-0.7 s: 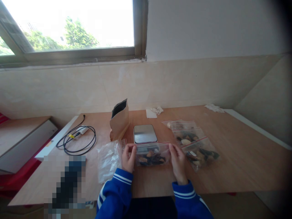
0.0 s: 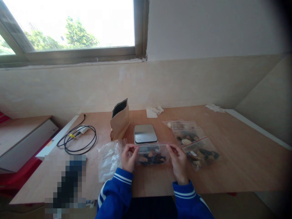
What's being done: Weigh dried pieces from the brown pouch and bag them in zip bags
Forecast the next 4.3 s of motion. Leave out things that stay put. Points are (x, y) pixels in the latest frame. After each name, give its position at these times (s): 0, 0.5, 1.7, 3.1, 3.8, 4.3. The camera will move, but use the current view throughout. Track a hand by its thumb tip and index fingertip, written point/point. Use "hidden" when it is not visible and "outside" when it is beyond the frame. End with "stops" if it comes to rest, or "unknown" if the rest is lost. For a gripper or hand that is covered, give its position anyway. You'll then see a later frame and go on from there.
left hand: (137, 148)/(137, 148) (138, 148)/(136, 148) (138, 149)/(138, 150) (141, 151)/(141, 152) (144, 151)/(143, 151) (143, 152)/(143, 152)
right hand: (168, 146)/(167, 145) (168, 146)/(168, 146) (164, 148)/(163, 147) (161, 149)/(161, 149) stops

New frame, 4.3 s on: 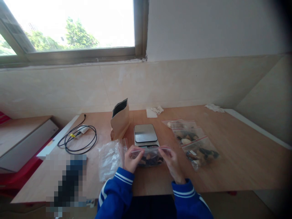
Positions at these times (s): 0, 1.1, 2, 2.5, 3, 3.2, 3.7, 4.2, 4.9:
left hand: (143, 151)/(143, 151) (146, 153)/(146, 153) (149, 156)/(147, 154) (147, 153)/(146, 155) (148, 155)/(147, 155) (149, 155)/(148, 155) (149, 155)/(144, 158) (146, 154)/(143, 159) (139, 149)/(145, 156)
right hand: (160, 150)/(159, 149) (156, 153)/(156, 154) (155, 154)/(155, 152) (153, 154)/(153, 155) (152, 155)/(152, 154) (151, 155)/(151, 154) (150, 155)/(151, 156) (158, 150)/(150, 152) (169, 143)/(164, 155)

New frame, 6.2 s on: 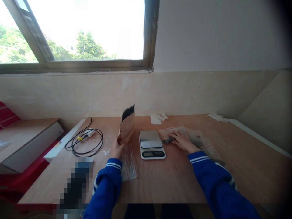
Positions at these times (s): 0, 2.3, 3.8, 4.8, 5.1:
clear zip bag of dried pieces: (169, 137) (175, 133) stops
brown paper pouch with red label: (127, 127) (137, 142) (133, 138) (133, 137) (132, 135)
bunch of dark dried peel pieces: hidden hidden (145, 145) (148, 140) (153, 136)
left hand: (126, 141)/(120, 134) (122, 142)/(124, 137) (122, 144)/(123, 137) stops
right hand: (174, 141)/(169, 135) (137, 146)/(135, 141) (151, 142)/(140, 142) (153, 138)/(149, 136) (156, 136)/(153, 132)

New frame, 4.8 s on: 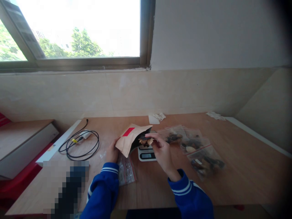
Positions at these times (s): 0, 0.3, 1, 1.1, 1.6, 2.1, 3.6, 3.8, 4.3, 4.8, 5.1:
brown paper pouch with red label: (130, 138) (130, 136) (127, 130) stops
bunch of dark dried peel pieces: (146, 142) (151, 138) (163, 131) (158, 133) (149, 140) (151, 139) (150, 140) (151, 141) (146, 142) stops
right hand: (151, 140)/(146, 138) (154, 137)/(151, 134) (163, 135)/(164, 133) (160, 135)/(161, 133) (153, 136)/(151, 133) (157, 132)/(156, 132) (159, 139)/(159, 139) (159, 138)/(158, 137) (143, 141)/(142, 141) (152, 135)/(150, 133) (148, 132)/(146, 131)

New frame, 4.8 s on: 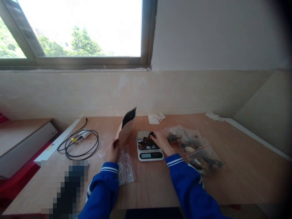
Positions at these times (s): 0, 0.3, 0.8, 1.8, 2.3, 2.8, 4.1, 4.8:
brown paper pouch with red label: (126, 128) (126, 129) (127, 129) (131, 134) (133, 142) (130, 139) (128, 132) (128, 131)
right hand: (152, 135)/(150, 133) (148, 132)/(146, 131) (152, 126)/(146, 125) (140, 136)/(133, 138) unknown

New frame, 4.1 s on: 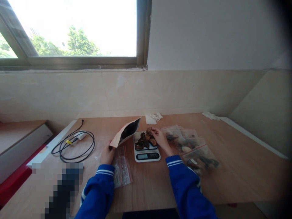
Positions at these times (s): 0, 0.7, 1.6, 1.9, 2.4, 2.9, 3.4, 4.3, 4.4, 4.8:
brown paper pouch with red label: (125, 133) (125, 132) (125, 132) (125, 132) (124, 132) (115, 126) (117, 127) stops
bunch of orange-brown dried peel pieces: (150, 132) (149, 135) (148, 136) (141, 134) (148, 136) stops
left hand: (114, 146)/(114, 139) (114, 146)/(114, 139) (114, 146)/(115, 140) (114, 146)/(114, 140) (115, 145)/(114, 139) (112, 143)/(109, 142) (112, 143)/(105, 137) (111, 144)/(106, 141) stops
right hand: (152, 131)/(150, 129) (160, 134)/(161, 129) (154, 135)/(153, 131) (140, 136)/(138, 134) (157, 140)/(153, 138) (168, 156)/(163, 149) (165, 151)/(164, 142) (134, 132)/(135, 134) (134, 130)/(134, 132) (146, 129)/(145, 131)

